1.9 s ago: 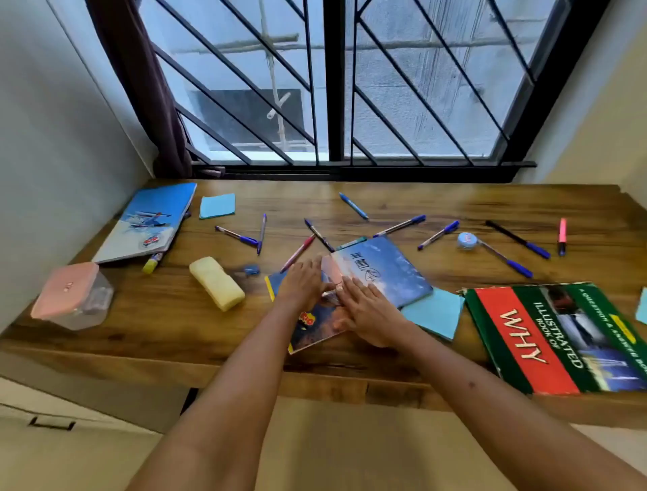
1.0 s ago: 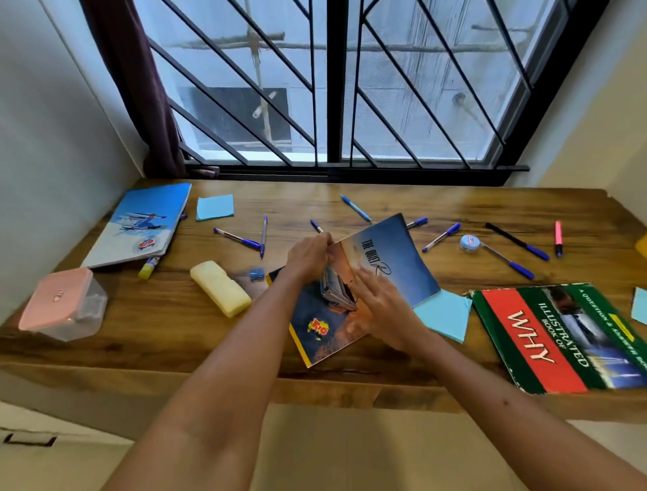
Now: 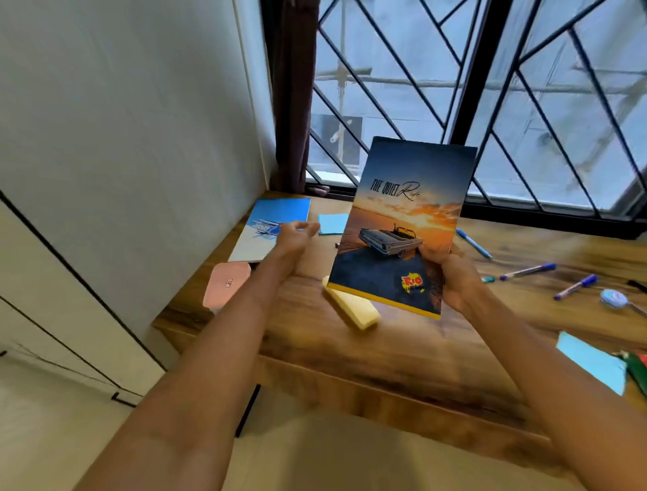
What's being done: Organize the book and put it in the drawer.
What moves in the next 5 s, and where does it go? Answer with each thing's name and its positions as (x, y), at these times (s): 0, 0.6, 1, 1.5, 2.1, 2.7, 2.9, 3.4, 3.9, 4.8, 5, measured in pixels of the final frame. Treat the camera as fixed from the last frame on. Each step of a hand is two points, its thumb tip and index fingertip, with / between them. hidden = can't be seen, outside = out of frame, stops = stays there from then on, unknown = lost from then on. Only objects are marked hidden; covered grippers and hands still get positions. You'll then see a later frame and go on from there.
notebook with sunset car cover: (402, 227) (344, 206) (331, 209) (332, 211) (330, 208) (334, 197) (351, 197) (429, 209) (600, 294) outside outside
blue and white notebook: (268, 227) (280, 232) (276, 237) (280, 241) (281, 231) (304, 169) (320, 172) (395, 170) (525, 221) hidden hidden
green and red Book of Why: (637, 370) (637, 370) (637, 370) (637, 370) (637, 370) (637, 370) (637, 370) (637, 370) (637, 370) outside outside
left hand: (319, 223)/(313, 229) (270, 219)/(257, 218) (263, 230)/(243, 226) (265, 235)/(242, 229) (263, 216)/(257, 216) (293, 183)/(299, 172) (310, 185)/(318, 175) (390, 205)/(397, 189) (555, 268)/(558, 260) outside outside/(646, 310)
right hand: (417, 251)/(418, 241) (359, 218)/(358, 211) (343, 223)/(341, 216) (345, 223)/(344, 217) (344, 220)/(343, 214) (350, 212)/(351, 205) (366, 214)/(369, 205) (442, 233)/(471, 224) outside outside outside

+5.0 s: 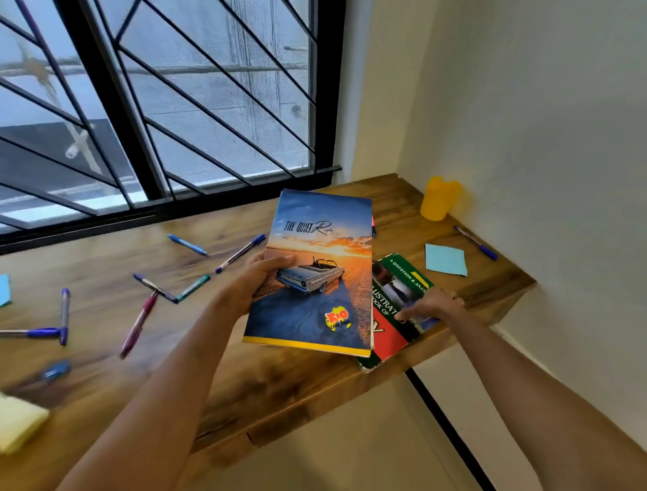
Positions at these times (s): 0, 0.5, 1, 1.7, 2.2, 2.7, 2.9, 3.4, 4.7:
notebook with sunset car cover: (314, 270) (337, 266) (348, 255) (340, 261) (331, 221) (383, 162) (397, 185) (388, 195) (392, 235)
blue and white notebook: hidden hidden hidden hidden (334, 204) (391, 137) (404, 158) (396, 170) hidden
green and red Book of Why: (397, 304) (410, 300) (419, 290) (431, 262) (393, 261) (392, 251) (400, 257) (392, 263) (399, 295)
left hand: (296, 259)/(297, 257) (319, 258)/(319, 257) (332, 250)/(332, 248) (344, 249)/(344, 250) (379, 254)/(363, 249) (377, 264)/(364, 247) (380, 276)/(376, 261) (378, 288)/(377, 270) (384, 287)/(371, 290)
right hand: (393, 321)/(417, 299) (417, 306)/(429, 306) (428, 290)/(427, 296) (480, 201)/(478, 212) (429, 195)/(428, 206) (416, 244)/(413, 230) (421, 254)/(418, 234) (417, 265)/(416, 250) (418, 279)/(422, 281)

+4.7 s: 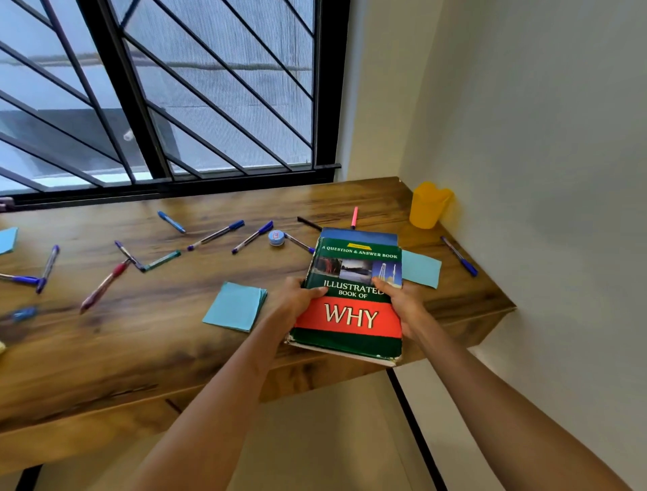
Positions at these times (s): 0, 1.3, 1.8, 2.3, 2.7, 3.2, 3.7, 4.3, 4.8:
wooden desk drawer: (344, 370) (344, 370) (344, 367) (347, 365) (352, 383) (363, 420) (374, 453) outside outside
left hand: (330, 284)/(321, 286) (261, 367)/(257, 379) (244, 390)/(267, 384) (239, 390)/(262, 382) (236, 419)/(261, 404) (271, 432)/(228, 419) (264, 470)/(263, 443) outside outside
right hand: (368, 281)/(376, 285) (409, 342)/(397, 356) (373, 354)/(355, 355) (383, 351)/(354, 352) (389, 375)/(361, 377) (377, 400)/(417, 377) (355, 437)/(345, 415) outside outside/(373, 480)

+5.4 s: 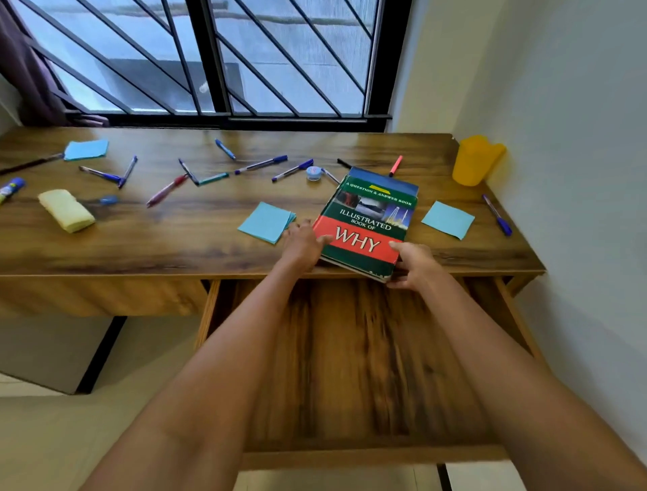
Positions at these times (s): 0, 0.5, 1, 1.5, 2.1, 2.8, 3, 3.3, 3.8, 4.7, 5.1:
notebook with sunset car cover: (385, 179) (381, 179) (392, 141) (363, 317) (276, 300) (263, 300) (262, 303) (259, 307) (254, 323) hidden hidden
green and red Book of Why: (364, 226) (368, 219) (368, 224) (343, 435) (267, 385) (244, 394) (240, 399) (232, 413) outside stops
wooden desk drawer: (374, 454) (374, 454) (374, 454) (374, 454) (374, 454) (374, 454) (374, 454) (374, 454) (374, 454) (371, 417) (360, 355)
left hand: (331, 234)/(309, 219) (340, 222)/(330, 223) (321, 245)/(313, 233) (278, 408)/(284, 407) (241, 395)/(243, 391) (236, 402)/(230, 379) (236, 414)/(231, 394) (258, 437)/(249, 405) (274, 488)/(269, 438) (266, 416)/(273, 395) (272, 345)/(281, 300)
right hand: (385, 245)/(390, 252) (395, 224)/(396, 239) (400, 217)/(395, 228) (385, 376)/(389, 388) (320, 354)/(328, 354) (300, 375)/(312, 361) (303, 379)/(316, 365) (292, 392)/(307, 379) (322, 486)/(318, 421) (351, 415)/(338, 402) (352, 354)/(346, 295)

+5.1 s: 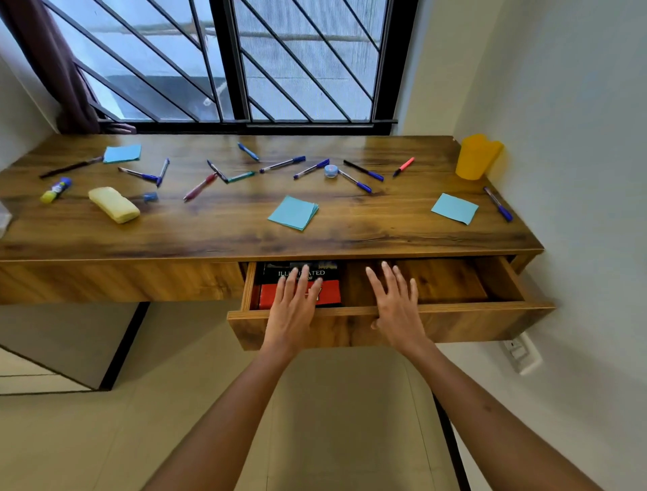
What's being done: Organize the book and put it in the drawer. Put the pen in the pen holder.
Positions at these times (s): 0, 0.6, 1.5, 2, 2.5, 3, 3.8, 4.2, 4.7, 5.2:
wooden desk drawer: (384, 324) (378, 277) (387, 274) (387, 274) hidden hidden hidden hidden hidden hidden
yellow pen holder: (476, 157) (476, 157) (476, 157) (476, 157) (477, 148) (470, 149) (292, 148) (272, 158) stops
clear pen with blue cap: (311, 169) (311, 169) (311, 169) (311, 169) (311, 169) (311, 169) (311, 169) (311, 169) (311, 169) (324, 164)
left hand: (306, 316)/(315, 275) (296, 273)/(299, 249) (342, 246)/(317, 225) (398, 178)/(388, 155) (458, 139)/(452, 136) (460, 132)/(455, 140) (278, 134)/(275, 139) (256, 146)/(254, 156) (311, 151)/(318, 140) (313, 169)/(313, 164)
right hand: (378, 322)/(371, 270) (376, 279)/(367, 243) (351, 241)/(368, 212) (422, 164)/(439, 152) (478, 152)/(487, 140) (469, 150)/(467, 156) (302, 151)/(299, 152) (281, 166)/(276, 161) (349, 160)/(349, 158) (355, 169)/(356, 165)

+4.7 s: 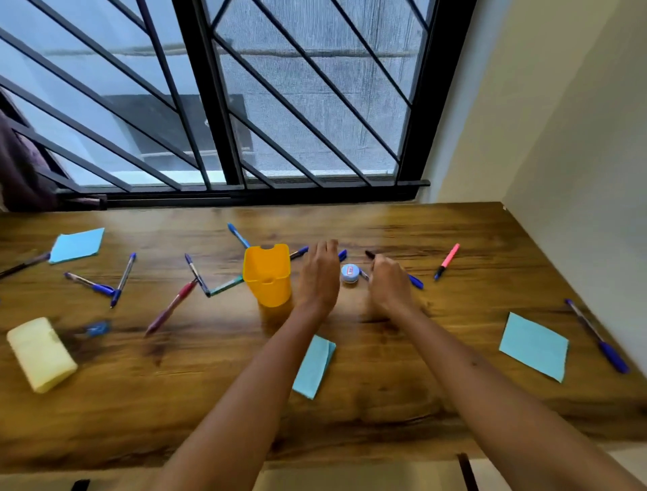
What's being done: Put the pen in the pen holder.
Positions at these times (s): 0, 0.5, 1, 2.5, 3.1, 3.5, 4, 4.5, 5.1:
clear pen with blue cap: (342, 256) (340, 261) (284, 182) (256, 261) stops
clear pen with blue cap: (365, 274) (371, 276) (343, 220) (265, 266) stops
black pen with blue cap: (404, 275) (404, 275) (404, 275) (399, 283) (294, 217) (281, 258) stops
short teal pen: (226, 285) (226, 285) (226, 285) hidden (258, 247) hidden hidden hidden hidden
dark pen with blue ends: (197, 274) (197, 274) (197, 274) (197, 274) (197, 274) (197, 271) (196, 267) (217, 241) (242, 229)
long clear pen with blue cap: (299, 252) (299, 252) (299, 252) (299, 252) (299, 252) (299, 252) (298, 251) (300, 254) (277, 226)
left hand: (323, 263)/(334, 244) (325, 272)/(325, 263) (280, 202)/(280, 204) (239, 274)/(237, 274) (247, 231)/(253, 225) (215, 251)/(215, 249) (212, 278)/(206, 286) (228, 262)/(226, 269) (249, 259)/(247, 260)
right hand: (376, 270)/(375, 263) (385, 276)/(385, 268) (340, 225)/(343, 219) (370, 261)/(371, 256) (294, 202)/(303, 193) (294, 216)/(298, 209) (301, 257)/(294, 253) (312, 253)/(308, 250) (277, 230)/(275, 220)

